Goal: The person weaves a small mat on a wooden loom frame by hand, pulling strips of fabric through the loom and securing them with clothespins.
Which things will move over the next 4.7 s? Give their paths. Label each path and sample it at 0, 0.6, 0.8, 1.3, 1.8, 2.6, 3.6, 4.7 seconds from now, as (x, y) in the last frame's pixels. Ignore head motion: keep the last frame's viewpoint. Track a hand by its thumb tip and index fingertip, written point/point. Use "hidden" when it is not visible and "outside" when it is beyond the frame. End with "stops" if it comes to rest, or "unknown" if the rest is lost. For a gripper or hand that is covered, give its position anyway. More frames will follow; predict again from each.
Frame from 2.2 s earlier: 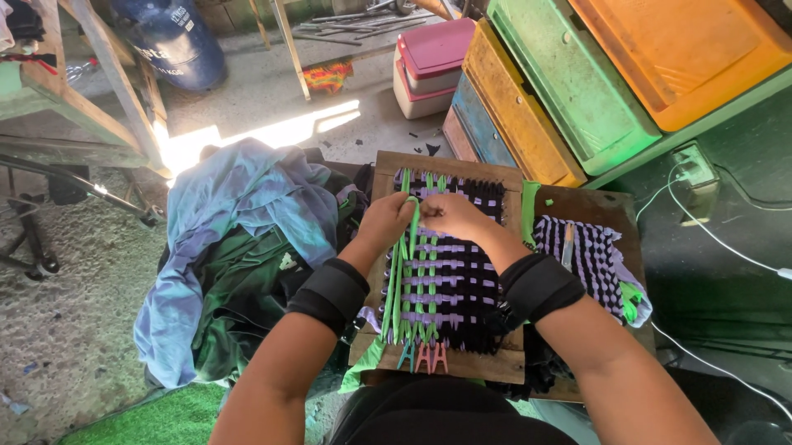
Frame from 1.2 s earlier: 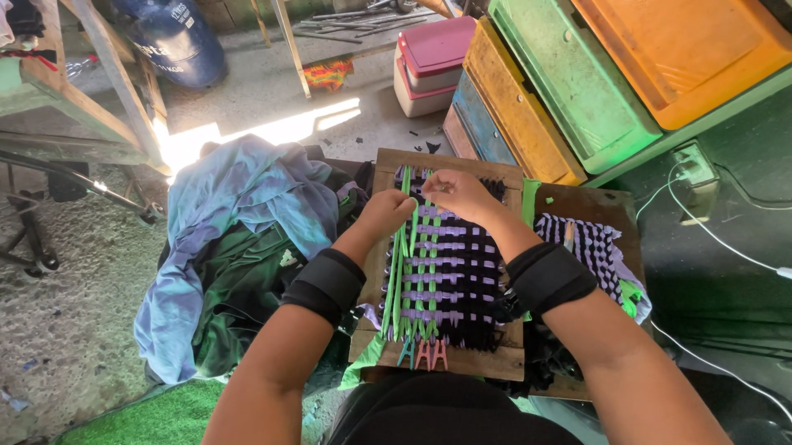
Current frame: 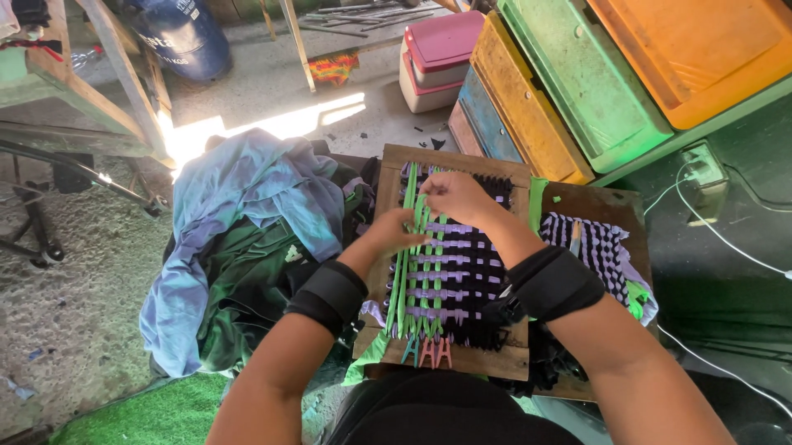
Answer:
green fabric strip: (420, 225) (401, 251) (406, 245) (414, 250) (415, 249) (418, 249) (418, 247) (426, 215)
left hand: (429, 242)/(427, 221) (409, 253)/(410, 232) (409, 254)/(410, 235) (406, 262)/(404, 249) (408, 269)/(406, 255) (404, 264)/(405, 256) (410, 261)/(409, 242) (411, 263)/(413, 237)
right hand: (423, 200)/(421, 199) (400, 249)/(398, 244) (408, 239)/(405, 235) (420, 241)/(417, 237) (420, 240)/(417, 230) (419, 244)/(420, 239) (420, 241)/(422, 233) (432, 175)/(431, 179)

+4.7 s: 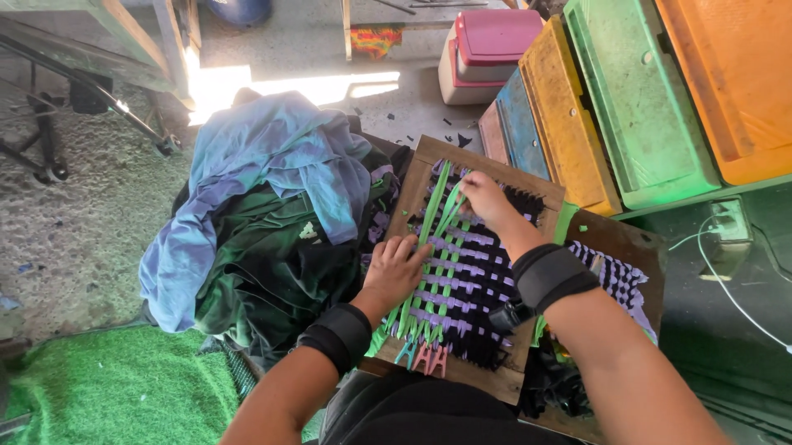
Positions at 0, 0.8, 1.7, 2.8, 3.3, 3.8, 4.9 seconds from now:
green fabric strip: (444, 222) (443, 229) (440, 229) (434, 234) (441, 239) (437, 242) (445, 231)
left hand: (420, 269)/(428, 244) (428, 253)/(434, 227) (427, 254)/(430, 235) (427, 255)/(423, 243) (425, 256)/(427, 237) (425, 255)/(427, 234) (427, 257)/(431, 228)
right hand: (461, 183)/(458, 188) (458, 202)/(455, 209) (447, 211)/(444, 201) (440, 233)/(441, 225) (445, 228)/(442, 223) (439, 229)/(443, 224) (456, 183)/(459, 186)

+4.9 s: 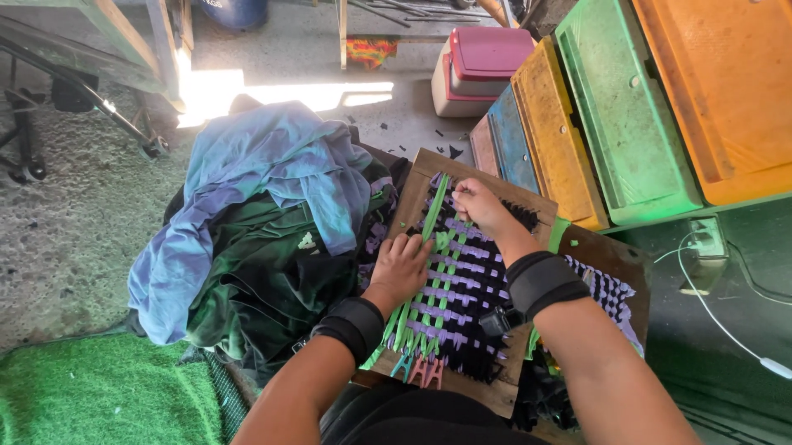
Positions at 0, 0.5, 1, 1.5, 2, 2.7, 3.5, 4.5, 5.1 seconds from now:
green fabric strip: (442, 242) (438, 234) (445, 221) (448, 238) (447, 236) (443, 237) (443, 228) (446, 223) (449, 210)
left hand: (425, 268)/(429, 239) (424, 267)/(428, 241) (424, 266)/(428, 240) (425, 248)/(437, 219) (430, 249)/(434, 225) stops
right hand: (453, 195)/(456, 198) (435, 222)/(446, 219) (460, 188)/(457, 188) (463, 239)/(460, 234) (456, 242)/(456, 230) (445, 227)/(446, 218) (443, 214)/(443, 216) (452, 196)/(451, 207) (464, 183)/(465, 182)

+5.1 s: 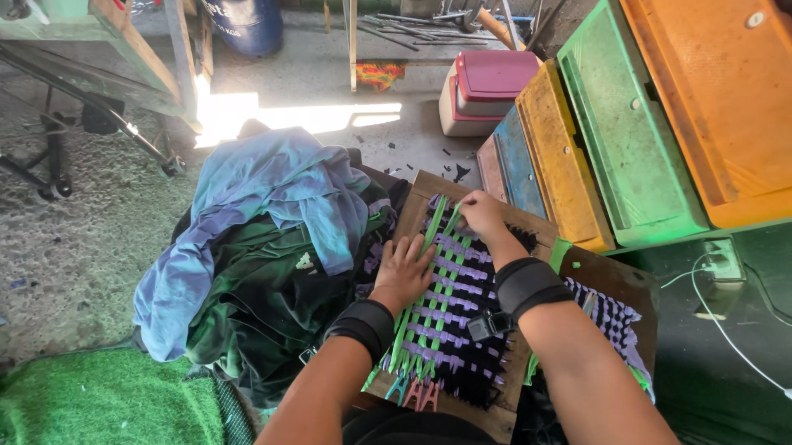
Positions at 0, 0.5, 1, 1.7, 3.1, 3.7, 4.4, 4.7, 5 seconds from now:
green fabric strip: (448, 230) (447, 252) (444, 237) (439, 236) (444, 228) (443, 221) (446, 227) (420, 294) (420, 294)
left hand: (430, 270)/(432, 243) (432, 243)/(443, 224) (432, 250)/(439, 228) (429, 251)/(437, 227) (432, 253)/(441, 227) (443, 254)/(439, 222) (433, 253)/(435, 220) (431, 254)/(441, 226) (425, 243)/(430, 219)
right hand: (463, 203)/(463, 202) (450, 263)/(450, 255) (446, 229)/(444, 223) (441, 225)/(449, 219) (456, 208)/(456, 205) (455, 197)/(457, 196) (451, 211)/(462, 176) (461, 214)/(473, 179) (515, 248)/(531, 235)

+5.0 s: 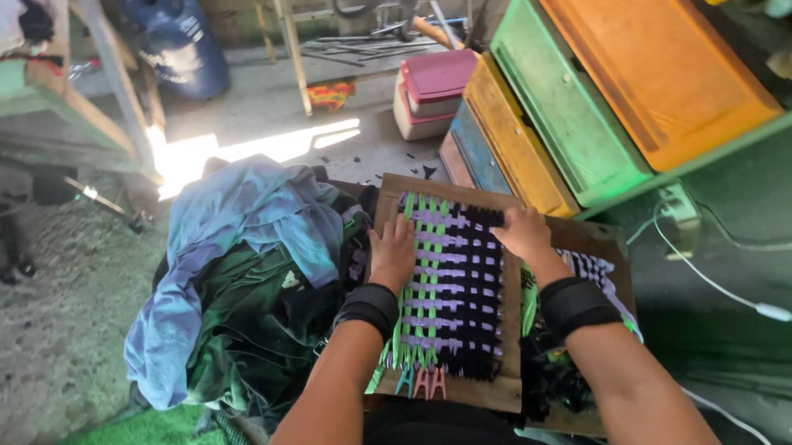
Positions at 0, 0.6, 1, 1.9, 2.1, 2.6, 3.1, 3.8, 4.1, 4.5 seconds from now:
left hand: (408, 243)/(409, 219) (399, 237)/(400, 228) (402, 227)/(401, 224) (403, 230)/(402, 235) (402, 241)/(403, 236) (398, 240)/(396, 242) (410, 255)/(408, 252) (396, 299)/(397, 273) stops
right hand: (493, 230)/(506, 215) (486, 295)/(498, 287) (484, 298)/(496, 285) (486, 298)/(498, 286) (488, 297)/(500, 284) (491, 292)/(504, 279) (493, 290)/(505, 281) (420, 279)/(407, 261) (411, 286)/(408, 263) (409, 282)/(406, 262)

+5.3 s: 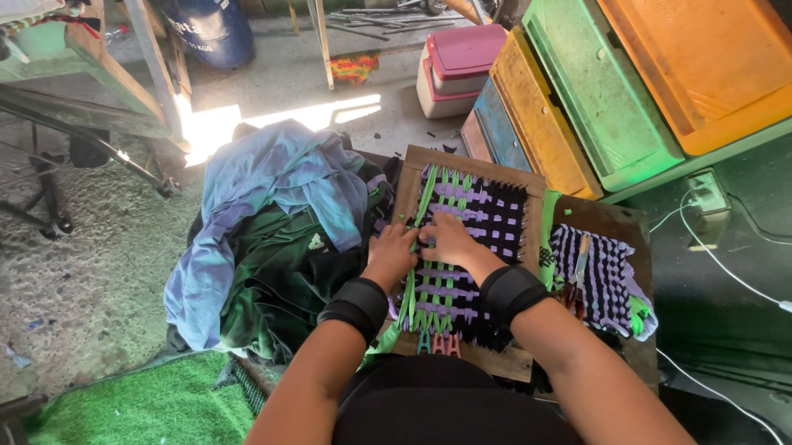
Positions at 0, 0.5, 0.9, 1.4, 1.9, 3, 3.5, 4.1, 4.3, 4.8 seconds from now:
right hand: (422, 256)/(426, 240) (420, 259)/(425, 242) (426, 256)/(421, 238) (422, 264)/(422, 257) (416, 270)/(424, 253) (417, 264)/(427, 255) (421, 267)/(424, 250) (426, 267)/(419, 247) (427, 269)/(424, 262) (420, 289)/(418, 268)

